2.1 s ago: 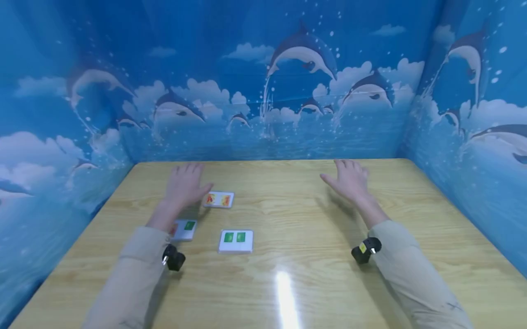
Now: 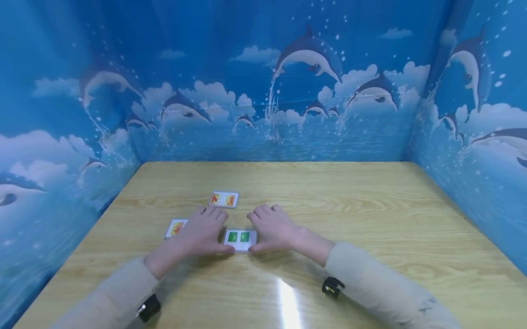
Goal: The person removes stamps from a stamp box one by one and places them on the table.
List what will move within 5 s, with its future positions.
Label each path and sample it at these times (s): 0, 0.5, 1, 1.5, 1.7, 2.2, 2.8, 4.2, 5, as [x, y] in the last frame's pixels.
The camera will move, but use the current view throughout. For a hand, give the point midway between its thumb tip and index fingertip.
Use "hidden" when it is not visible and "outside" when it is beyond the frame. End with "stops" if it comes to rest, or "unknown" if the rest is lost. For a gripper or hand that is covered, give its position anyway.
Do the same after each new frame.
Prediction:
clear plastic box lid: [240, 239] [240, 239] [239, 239] [239, 240] [239, 240] [239, 240] [240, 238] [268, 220] [273, 223]
right hand: [248, 234] [245, 238] [247, 241] [248, 243] [248, 243] [247, 243] [243, 237] [274, 221] [278, 223]

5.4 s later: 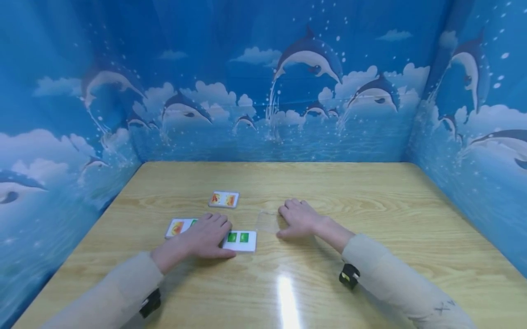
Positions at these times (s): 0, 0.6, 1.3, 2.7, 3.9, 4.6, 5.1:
right hand: [277, 223] [277, 220] [282, 227] [246, 216] [244, 237] [244, 236] [247, 235]

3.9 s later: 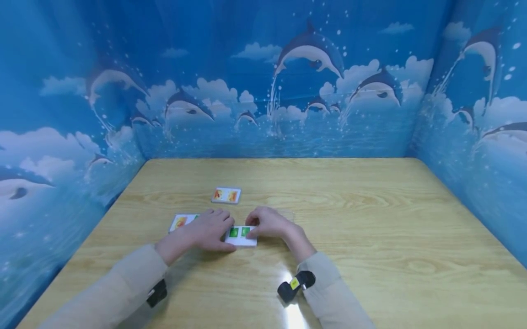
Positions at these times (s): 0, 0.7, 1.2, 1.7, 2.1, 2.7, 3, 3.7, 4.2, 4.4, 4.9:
green stamp: [246, 232] [247, 230] [249, 226] [250, 218] [251, 214] [249, 215] [248, 215] hidden hidden hidden hidden
right hand: [244, 232] [245, 231] [248, 230] [249, 222] [251, 216] [249, 216] [249, 215] [235, 219] [234, 232] stops

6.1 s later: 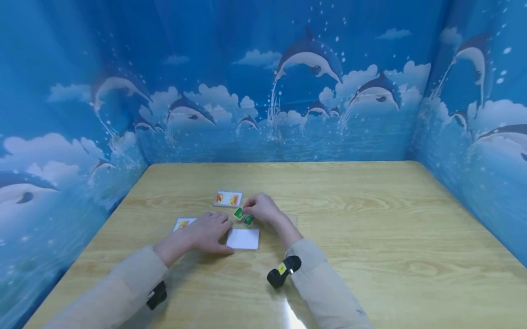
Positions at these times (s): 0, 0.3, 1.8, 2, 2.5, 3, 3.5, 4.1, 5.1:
clear plastic box lid: [282, 223] [282, 223] [282, 223] [282, 223] [282, 223] [282, 223] [282, 223] [281, 223] [269, 216]
left hand: [231, 243] [231, 242] [237, 232] [241, 225] [253, 213] [262, 211] [273, 216] [275, 221] [261, 216]
right hand: [242, 212] [241, 212] [246, 201] [251, 198] [270, 193] [283, 199] [288, 216] [288, 223] [278, 216]

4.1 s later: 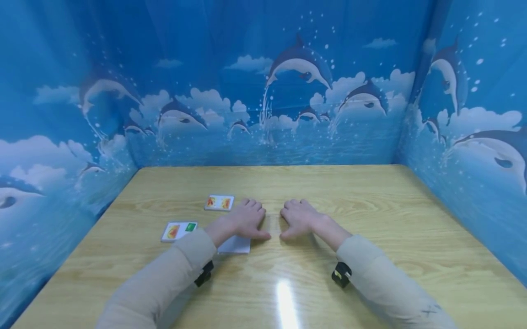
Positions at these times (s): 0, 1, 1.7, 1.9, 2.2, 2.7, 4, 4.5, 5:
clear plastic box lid: [273, 226] [262, 219] [239, 236] [235, 237] [233, 239] stops
left hand: [267, 224] [253, 219] [231, 233] [228, 236] [226, 241] stops
right hand: [280, 226] [270, 219] [249, 233] [245, 235] [243, 242] stops

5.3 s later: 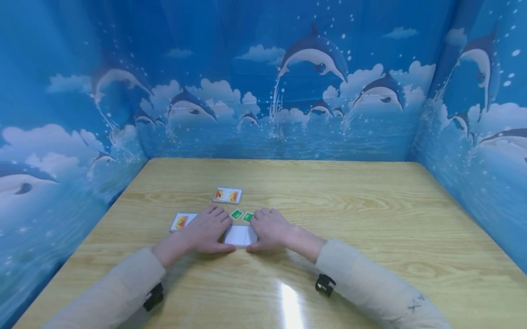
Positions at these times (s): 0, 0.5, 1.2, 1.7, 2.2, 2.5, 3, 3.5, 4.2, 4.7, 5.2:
right hand: [249, 238] [249, 239] [242, 223] [230, 210] [210, 217] [198, 225] [195, 226] [195, 229] [195, 230] [194, 230] [190, 228]

